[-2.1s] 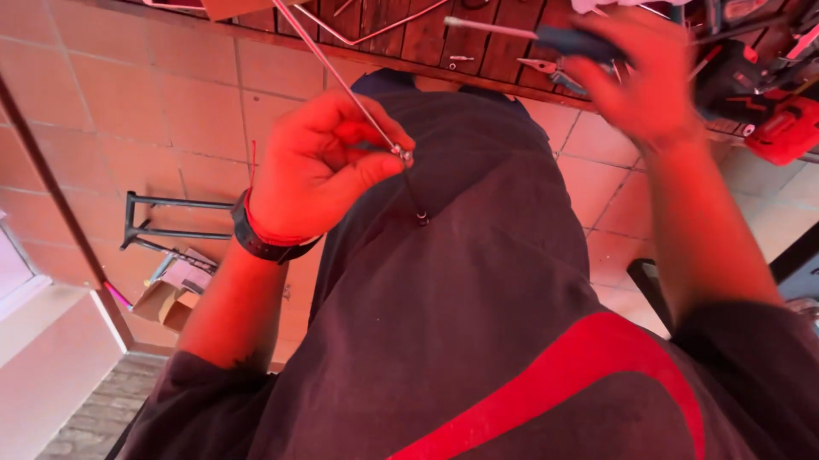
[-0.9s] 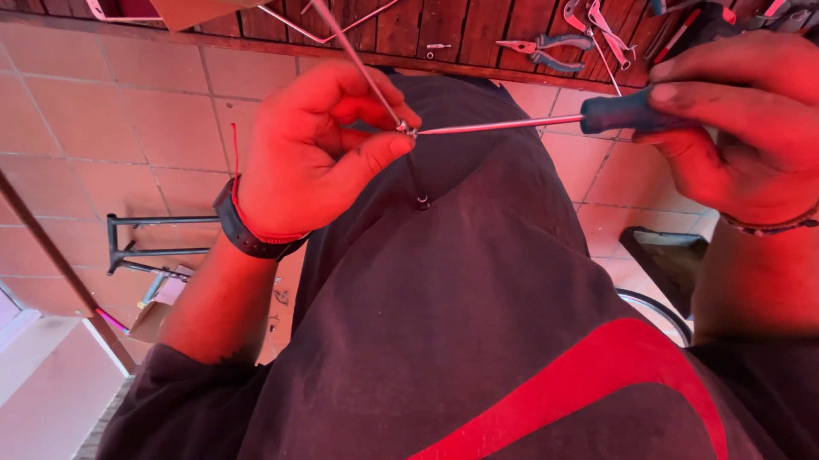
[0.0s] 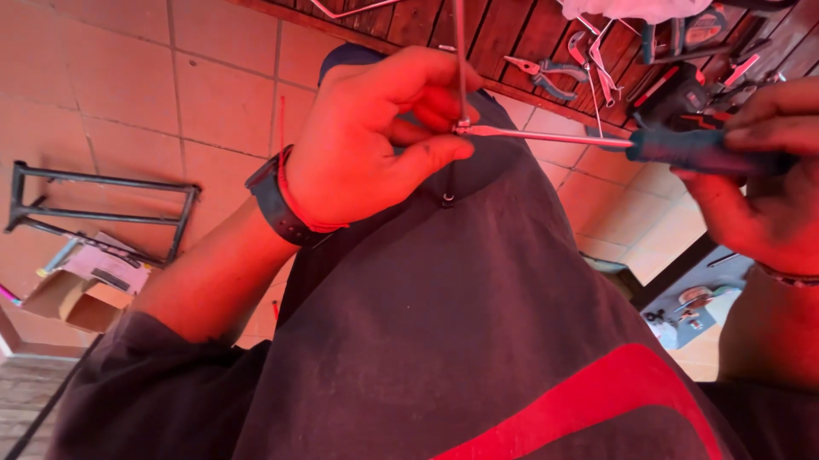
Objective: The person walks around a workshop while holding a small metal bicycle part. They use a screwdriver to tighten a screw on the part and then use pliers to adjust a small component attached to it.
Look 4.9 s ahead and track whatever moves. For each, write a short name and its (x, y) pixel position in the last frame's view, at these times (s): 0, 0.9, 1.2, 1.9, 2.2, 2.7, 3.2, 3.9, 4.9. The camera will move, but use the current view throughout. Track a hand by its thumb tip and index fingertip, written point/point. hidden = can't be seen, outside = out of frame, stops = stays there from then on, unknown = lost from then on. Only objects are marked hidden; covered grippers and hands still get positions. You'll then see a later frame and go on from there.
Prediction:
flathead screwdriver with dark blue handle: (627, 143) (622, 152) (622, 160) (621, 192) (615, 202) (605, 208) (614, 209) (599, 204) (591, 200)
thin metal bicycle rod with screw clamp: (461, 66) (450, 67) (452, 74) (539, 55) (565, 64) (554, 83) (546, 66) (545, 67) (533, 72)
left hand: (465, 146)/(471, 86) (460, 150)/(457, 114) (462, 157)/(465, 124) (504, 138)/(529, 108) (519, 144)/(546, 107) (506, 171)/(541, 144) (497, 147)/(527, 147) (504, 141)/(528, 147) (492, 151)/(515, 154)
right hand: (683, 181)/(745, 123) (670, 182)/(730, 127) (682, 202)/(718, 130) (650, 219)/(668, 188) (636, 233)/(650, 191) (622, 216)/(643, 193) (642, 218)/(631, 215) (610, 220)/(616, 208) (612, 205)/(607, 203)

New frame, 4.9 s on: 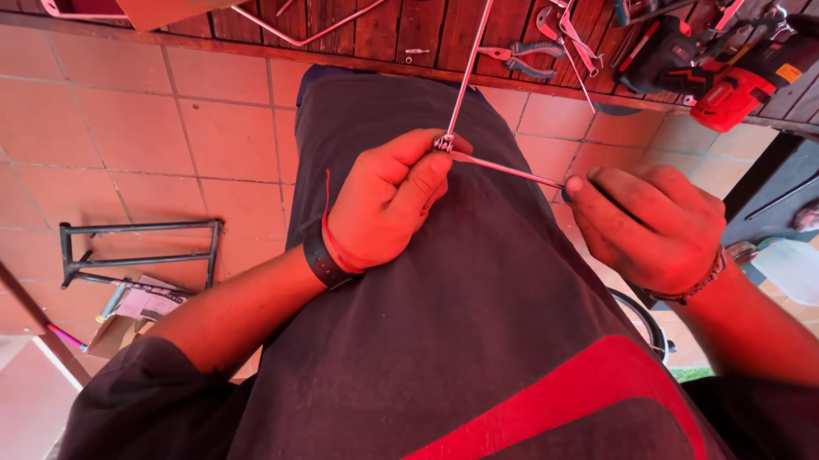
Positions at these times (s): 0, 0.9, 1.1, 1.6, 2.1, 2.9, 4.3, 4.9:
flathead screwdriver with dark blue handle: (558, 185) (557, 191) (554, 187) (538, 180) (524, 207) (540, 191) (542, 205) (527, 192)
thin metal bicycle rod with screw clamp: (468, 74) (467, 81) (465, 77) (464, 76) (569, 147) (464, 76) (460, 77) (447, 74)
left hand: (443, 156)/(470, 155) (444, 159)/(461, 139) (441, 167)/(457, 136) (440, 166)/(461, 141) (454, 182)/(454, 217) (430, 158)/(463, 149) (439, 163)/(458, 136) (434, 161)/(453, 137)
right hand: (580, 187)/(574, 186) (579, 213)/(553, 183) (564, 211)/(573, 173) (573, 196)/(553, 190) (540, 222)/(521, 203) (570, 211)/(558, 197) (555, 224)/(539, 216) (537, 218)/(540, 189)

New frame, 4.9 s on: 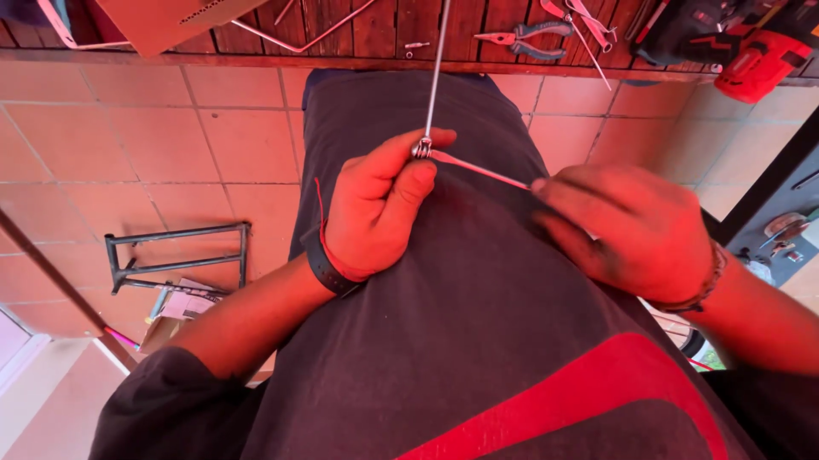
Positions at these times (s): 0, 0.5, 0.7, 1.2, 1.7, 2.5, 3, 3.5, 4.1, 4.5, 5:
flathead screwdriver with dark blue handle: (530, 188) (531, 180) (530, 181) (587, 249) (546, 188) (487, 138) (477, 114) (498, 100) (527, 96) (578, 146) (559, 190)
thin metal bicycle rod with screw clamp: (436, 74) (446, 77) (445, 80) (450, 81) (464, 76) (513, 131) (498, 113) (492, 112) (521, 98) (477, 42) (482, 47)
left hand: (429, 165)/(448, 137) (430, 164)/(452, 138) (433, 165)/(449, 135) (437, 187)/(454, 152) (420, 172)/(453, 133) (434, 166)/(420, 174) (440, 125)/(434, 131) (446, 149)/(433, 162) (460, 134)/(462, 145) (439, 123)/(466, 125) (442, 139)/(470, 124)
right hand: (542, 214)/(543, 184) (573, 190)/(544, 185) (558, 205)/(541, 187) (605, 271)/(562, 227) (594, 192)/(558, 192) (485, 151)/(501, 131) (491, 119)/(502, 112) (484, 126)/(512, 109) (534, 91)/(552, 87) (573, 195)/(594, 131) (598, 221)/(570, 177)

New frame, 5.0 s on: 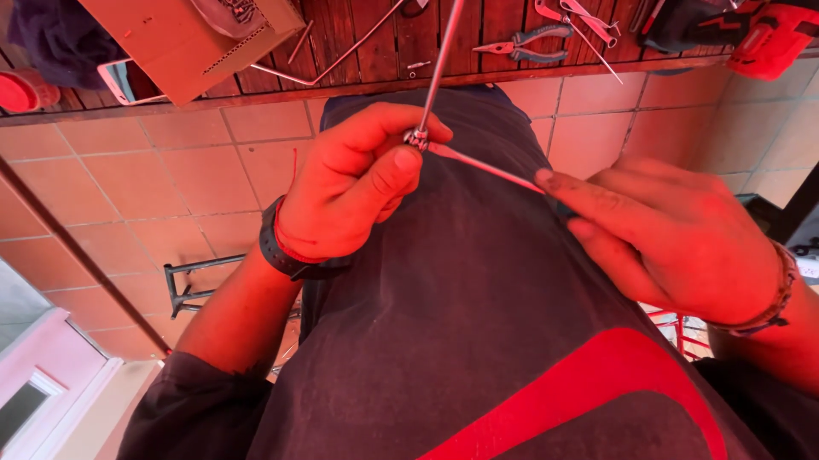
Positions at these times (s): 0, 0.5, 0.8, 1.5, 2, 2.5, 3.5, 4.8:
flathead screwdriver with dark blue handle: (540, 190) (548, 197) (544, 193) (542, 173) (529, 185) (515, 177) (510, 183) (527, 173)
thin metal bicycle rod with screw clamp: (439, 68) (475, 77) (470, 75) (471, 81) (446, 77) (440, 77) (428, 56) (424, 46)
left hand: (410, 153)/(441, 136) (422, 166)/(438, 129) (422, 162)/(440, 130) (432, 165)/(443, 130) (415, 154)/(430, 116) (406, 161)/(420, 125) (393, 150)/(408, 108) (399, 151)/(421, 109)
right hand: (582, 218)/(549, 177) (590, 224)/(552, 183) (558, 224)/(546, 182) (555, 193)/(549, 167) (540, 231)/(511, 167) (533, 196)/(515, 175) (531, 226)/(506, 176) (551, 194)/(543, 181)

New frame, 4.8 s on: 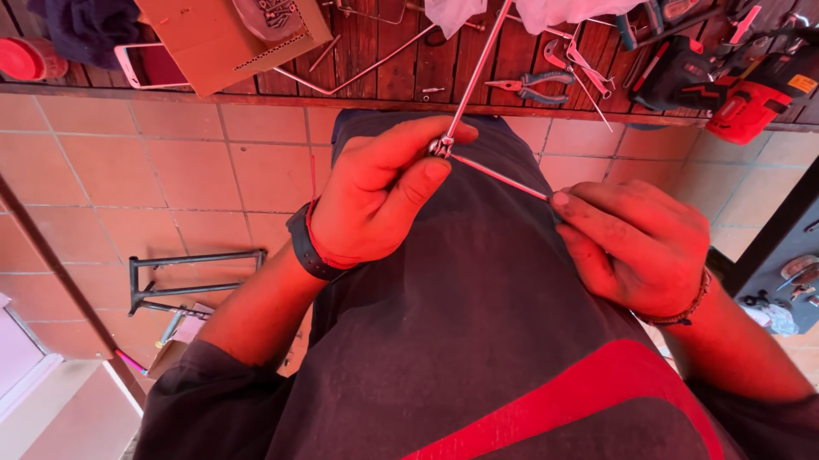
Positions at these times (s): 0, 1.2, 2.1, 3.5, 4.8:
flathead screwdriver with dark blue handle: (546, 198) (539, 206) (553, 195) (558, 202) (512, 215)
thin metal bicycle rod with screw clamp: (477, 74) (505, 81) (489, 78) (473, 92) (448, 74)
left hand: (441, 164)/(463, 129) (448, 168)/(480, 121) (445, 161)/(477, 110) (445, 166)/(467, 118) (409, 179)/(432, 167)
right hand: (568, 219)/(561, 207) (555, 230)/(532, 192) (545, 217)/(573, 184) (556, 236)/(577, 179) (536, 239)/(521, 214)

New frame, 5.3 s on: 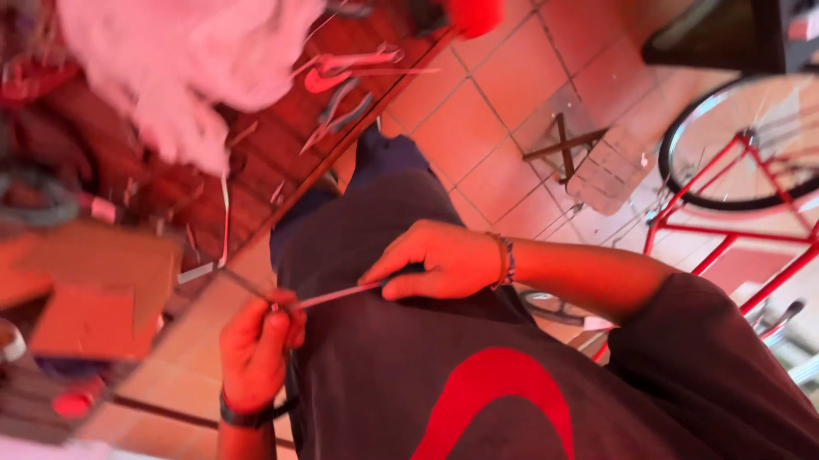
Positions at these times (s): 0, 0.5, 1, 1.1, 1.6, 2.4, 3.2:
flathead screwdriver with dark blue handle: (371, 285) (430, 248) (450, 216) (452, 219) (453, 209) (438, 202) (377, 357)
thin metal bicycle rod with screw clamp: (248, 286) (304, 187) (317, 196) (322, 210) (306, 189) (364, 198) (328, 342)
left hand: (281, 312)/(291, 300) (335, 263)/(341, 258) (359, 263)/(363, 254) (360, 266)/(362, 256) (357, 248)/(360, 241) (367, 248)/(373, 236) (298, 388)/(305, 369)
right hand: (386, 296)/(361, 285) (450, 251)/(413, 245) (482, 218)/(451, 209) (481, 221)/(451, 212) (467, 217)/(448, 206) (460, 191)/(430, 207) (379, 350)/(366, 358)

